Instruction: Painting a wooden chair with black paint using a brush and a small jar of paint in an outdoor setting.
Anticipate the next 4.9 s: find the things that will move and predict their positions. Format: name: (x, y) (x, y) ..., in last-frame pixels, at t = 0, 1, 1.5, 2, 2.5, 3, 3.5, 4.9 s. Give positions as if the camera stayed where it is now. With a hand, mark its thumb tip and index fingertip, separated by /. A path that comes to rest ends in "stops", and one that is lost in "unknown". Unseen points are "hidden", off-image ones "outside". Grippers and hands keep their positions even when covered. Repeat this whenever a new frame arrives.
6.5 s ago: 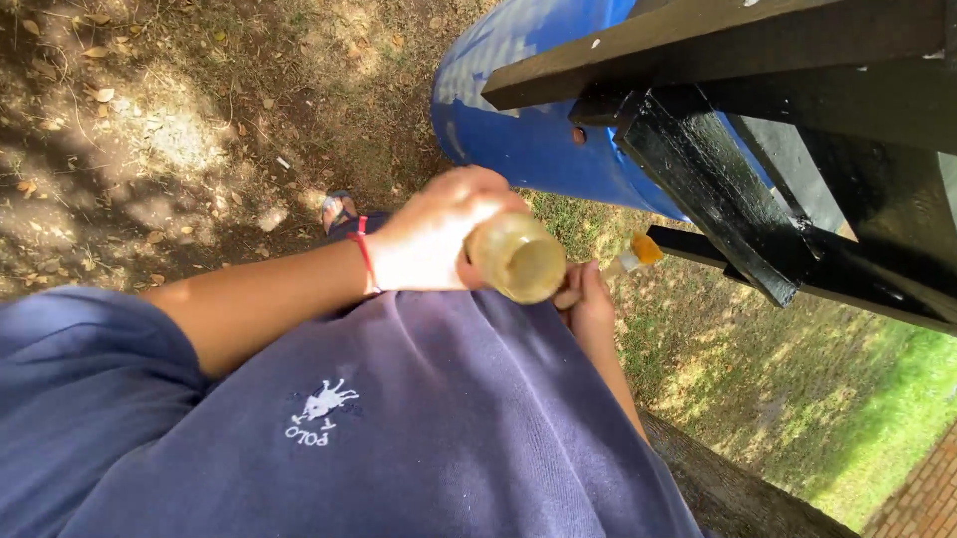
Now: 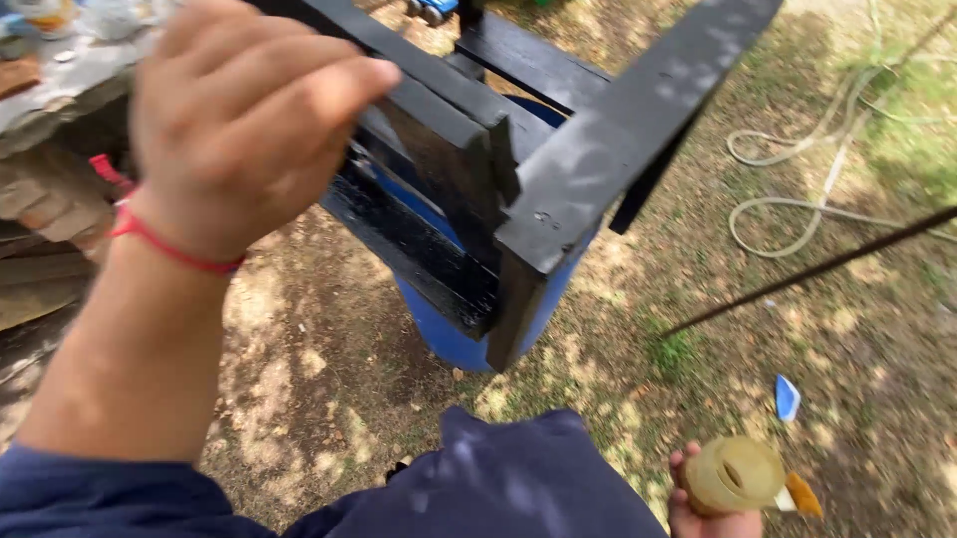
small glass jar: (731, 475) (790, 439) (819, 455) (834, 467) (821, 464) (777, 434) (643, 427) outside
wooden-handled paintbrush: (783, 498) (841, 441) (870, 457) (887, 470) (874, 463) (823, 413) (659, 380) (166, 291)
left hand: (362, 93)/(389, 86) (637, 352)/(640, 310) (645, 240)/(596, 151) (623, 192)/(590, 150) (643, 331)/(655, 298) outside outside outside
right hand: (752, 461)/(712, 445) (793, 421)/(760, 415) (818, 436)/(790, 430) (835, 453)/(802, 442) (817, 451)/(779, 437) (774, 411)/(749, 411) (633, 407)/(609, 398) (150, 303)/(146, 326)

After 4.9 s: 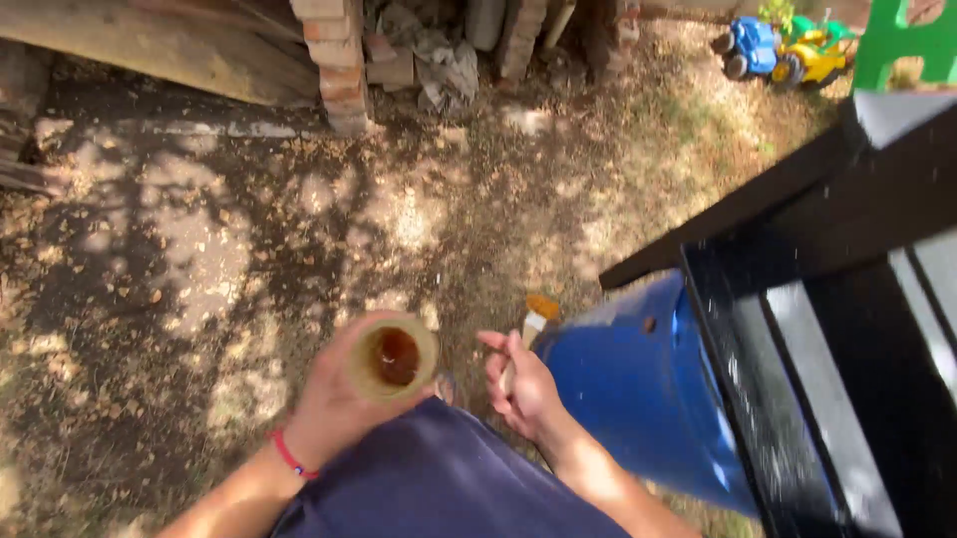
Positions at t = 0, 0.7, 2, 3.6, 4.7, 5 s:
small glass jar: (390, 357) (378, 76) outside hidden outside (663, 12)
wooden-handled paintbrush: (529, 332) (570, 150) (670, 123) (616, 79) (540, 165) (518, 188)
left hand: (429, 397)/(405, 325) (398, 101)/(384, 77) outside unknown
right hand: (514, 339)/(479, 342) (569, 165)/(575, 166) (649, 114)/(652, 114) (613, 69)/(614, 76) (529, 148)/(527, 161) (502, 169)/(510, 180)

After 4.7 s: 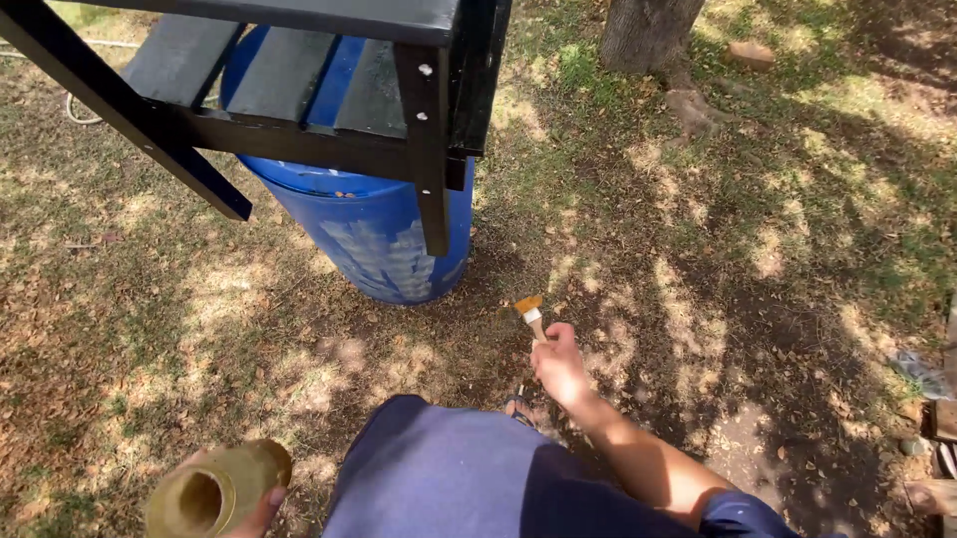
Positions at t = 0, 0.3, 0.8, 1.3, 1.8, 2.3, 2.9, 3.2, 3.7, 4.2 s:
small glass jar: (217, 490) (358, 411) (288, 378) outside outside outside outside outside outside outside
wooden-handled paintbrush: (535, 323) (612, 258) (546, 212) (290, 246) (86, 175) outside outside outside outside outside
left hand: (299, 495)/(216, 441) (409, 412)/(348, 374) (337, 375)/(282, 352) outside outside outside outside outside outside outside
right hand: (542, 348)/(545, 335) (622, 284)/(614, 273) (564, 225)/(557, 222) (291, 264)/(302, 262) (86, 192)/(80, 183) outside outside outside outside outside

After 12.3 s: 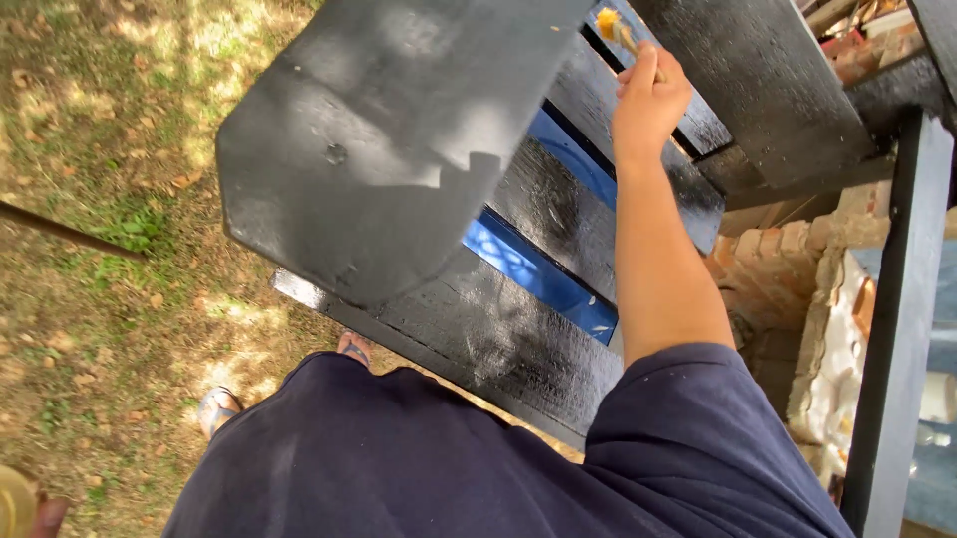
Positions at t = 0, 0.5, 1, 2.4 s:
wooden-handled paintbrush: (628, 40) (694, 184) (680, 348) outside
right hand: (651, 53)/(621, 60) (712, 225)/(701, 193) (676, 404)/(687, 366) outside

